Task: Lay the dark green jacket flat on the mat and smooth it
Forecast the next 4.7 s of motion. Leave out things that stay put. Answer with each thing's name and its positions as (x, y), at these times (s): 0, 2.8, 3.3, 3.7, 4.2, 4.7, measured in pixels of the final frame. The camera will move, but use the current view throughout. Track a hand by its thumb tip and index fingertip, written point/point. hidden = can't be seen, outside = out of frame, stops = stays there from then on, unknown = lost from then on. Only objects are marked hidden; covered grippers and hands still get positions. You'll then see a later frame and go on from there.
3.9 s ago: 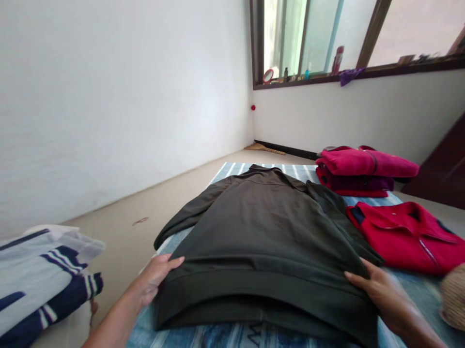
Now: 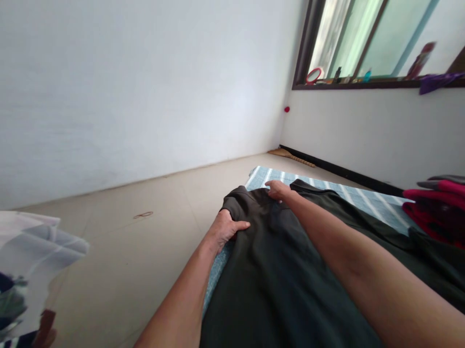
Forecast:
dark green jacket: hidden outside outside outside (391, 332) (381, 332)

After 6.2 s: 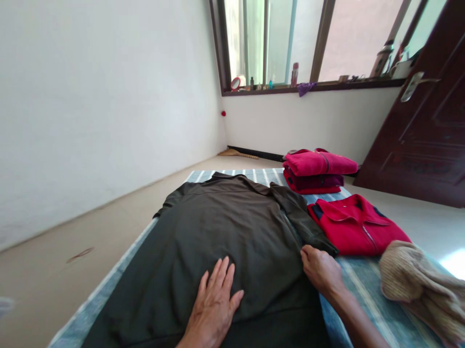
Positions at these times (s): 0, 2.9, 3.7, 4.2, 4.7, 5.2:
dark green jacket: (227, 244) (223, 229) (221, 228) (215, 230) (228, 228) (234, 231)
left hand: (237, 291)/(234, 267) (240, 247)/(242, 236) (274, 207)/(269, 200) (274, 208)/(269, 200) (228, 186)/(226, 186) (220, 186)/(217, 183)
right hand: (304, 252)/(304, 260) (283, 202)/(284, 203) (312, 191)/(312, 190) (258, 189)/(259, 188) (251, 190)/(254, 190) (252, 191)/(255, 191)

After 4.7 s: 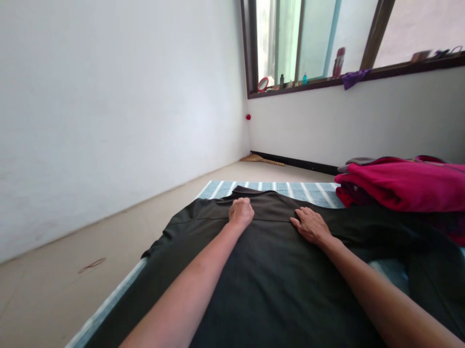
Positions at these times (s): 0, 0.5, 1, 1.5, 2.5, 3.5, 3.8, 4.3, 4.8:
dark green jacket: (254, 280) (264, 285) (263, 285) (264, 287) (267, 282) (259, 305) stops
left hand: (256, 206)/(253, 205) (243, 203)/(240, 198) (249, 200)/(246, 200) (248, 192)/(249, 190) (230, 208)/(234, 204) (208, 269)/(223, 258) stops
right hand: (291, 216)/(294, 214) (292, 217)/(296, 215) (292, 217)/(296, 216) (292, 216)/(296, 215) (299, 211)/(301, 199) (281, 244)/(280, 239) stops

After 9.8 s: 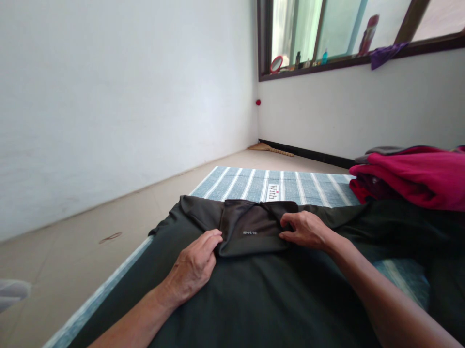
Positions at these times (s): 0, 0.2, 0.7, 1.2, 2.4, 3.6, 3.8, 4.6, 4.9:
right hand: (283, 234)/(283, 228) (283, 234)/(282, 228) (283, 234)/(283, 228) (283, 234)/(283, 228) (283, 233)/(283, 228) (258, 246)/(264, 247) stops

